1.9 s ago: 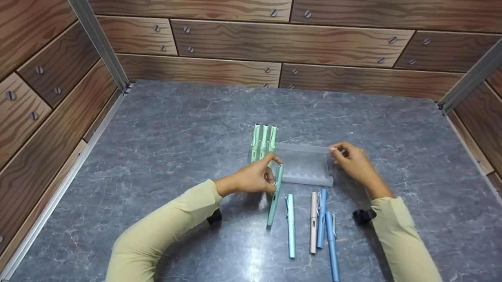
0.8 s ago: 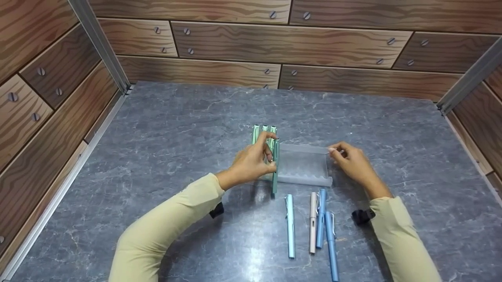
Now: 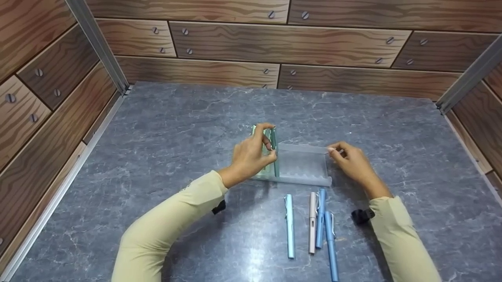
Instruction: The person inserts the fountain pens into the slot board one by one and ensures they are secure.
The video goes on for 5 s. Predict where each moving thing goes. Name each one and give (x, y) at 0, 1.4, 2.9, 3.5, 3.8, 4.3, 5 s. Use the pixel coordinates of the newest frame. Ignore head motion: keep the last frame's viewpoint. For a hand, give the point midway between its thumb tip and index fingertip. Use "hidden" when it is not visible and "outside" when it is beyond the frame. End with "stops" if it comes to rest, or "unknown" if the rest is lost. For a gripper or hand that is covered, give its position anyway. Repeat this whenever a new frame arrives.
left hand: (281, 143) (286, 146) (291, 147) (294, 159) (295, 168) (297, 182) (297, 198)

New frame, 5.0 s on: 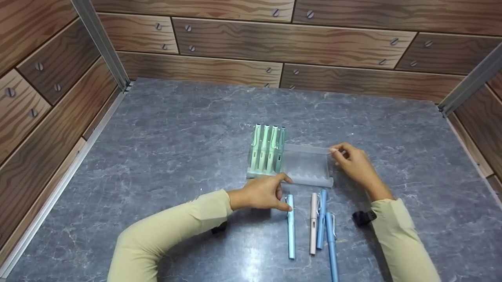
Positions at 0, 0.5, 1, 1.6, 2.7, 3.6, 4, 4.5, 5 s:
light blue fountain pen: (291, 226) (291, 226) (291, 226) (291, 226) (283, 211) (287, 196) (288, 190) (288, 173) (287, 162)
left hand: (298, 198) (296, 206) (295, 208) (295, 209) (291, 196) (291, 180) (291, 174) (292, 159) (292, 151)

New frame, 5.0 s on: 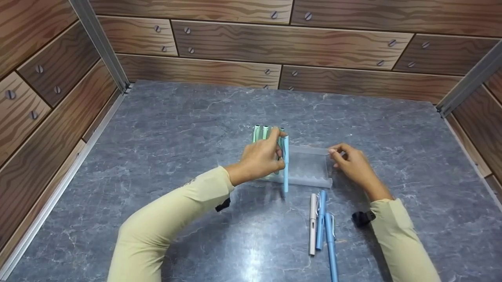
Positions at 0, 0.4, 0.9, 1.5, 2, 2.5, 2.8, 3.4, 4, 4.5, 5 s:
light blue fountain pen: (286, 163) (285, 154) (285, 151) (287, 152) (288, 154) (288, 151) stops
left hand: (291, 151) (290, 144) (289, 142) (291, 145) (293, 148) (297, 144) (301, 151) (319, 191) (323, 204) (323, 208) (321, 209)

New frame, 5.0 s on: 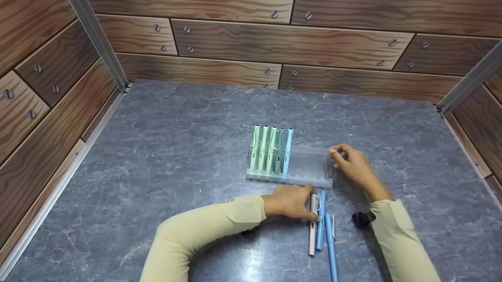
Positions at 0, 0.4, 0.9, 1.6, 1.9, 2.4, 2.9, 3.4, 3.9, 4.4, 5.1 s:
pale pink fountain pen: (313, 224) (304, 221) (301, 218) (303, 205) (302, 189) (300, 177) (300, 166) (300, 157) stops
left hand: (322, 209) (316, 208) (313, 205) (314, 190) (312, 177) (310, 167) (310, 156) (309, 149) (308, 149) (307, 153) (310, 150)

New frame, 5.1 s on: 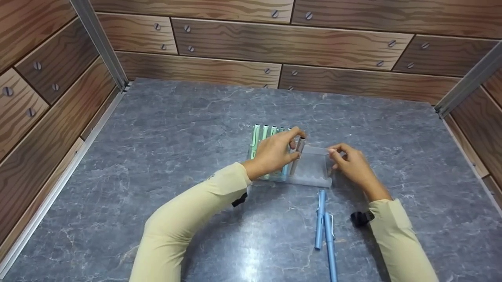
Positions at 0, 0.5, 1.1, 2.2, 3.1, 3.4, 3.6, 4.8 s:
blue fountain pen: (320, 219) (320, 219) (320, 219) (320, 219) (320, 219) (320, 220) (321, 220) (304, 202)
left hand: (309, 150) (308, 146) (313, 156) (327, 199) (325, 203) (326, 203) (326, 203) (314, 187)

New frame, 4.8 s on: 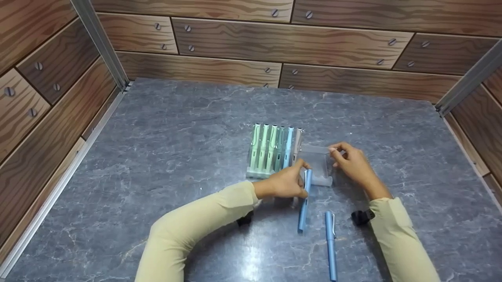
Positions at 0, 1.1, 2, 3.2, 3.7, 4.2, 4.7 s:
blue fountain pen: (305, 201) (303, 178) (301, 156) (306, 154) stops
left hand: (315, 186) (307, 163) (308, 145) (314, 148) (313, 147) (318, 154) (336, 186)

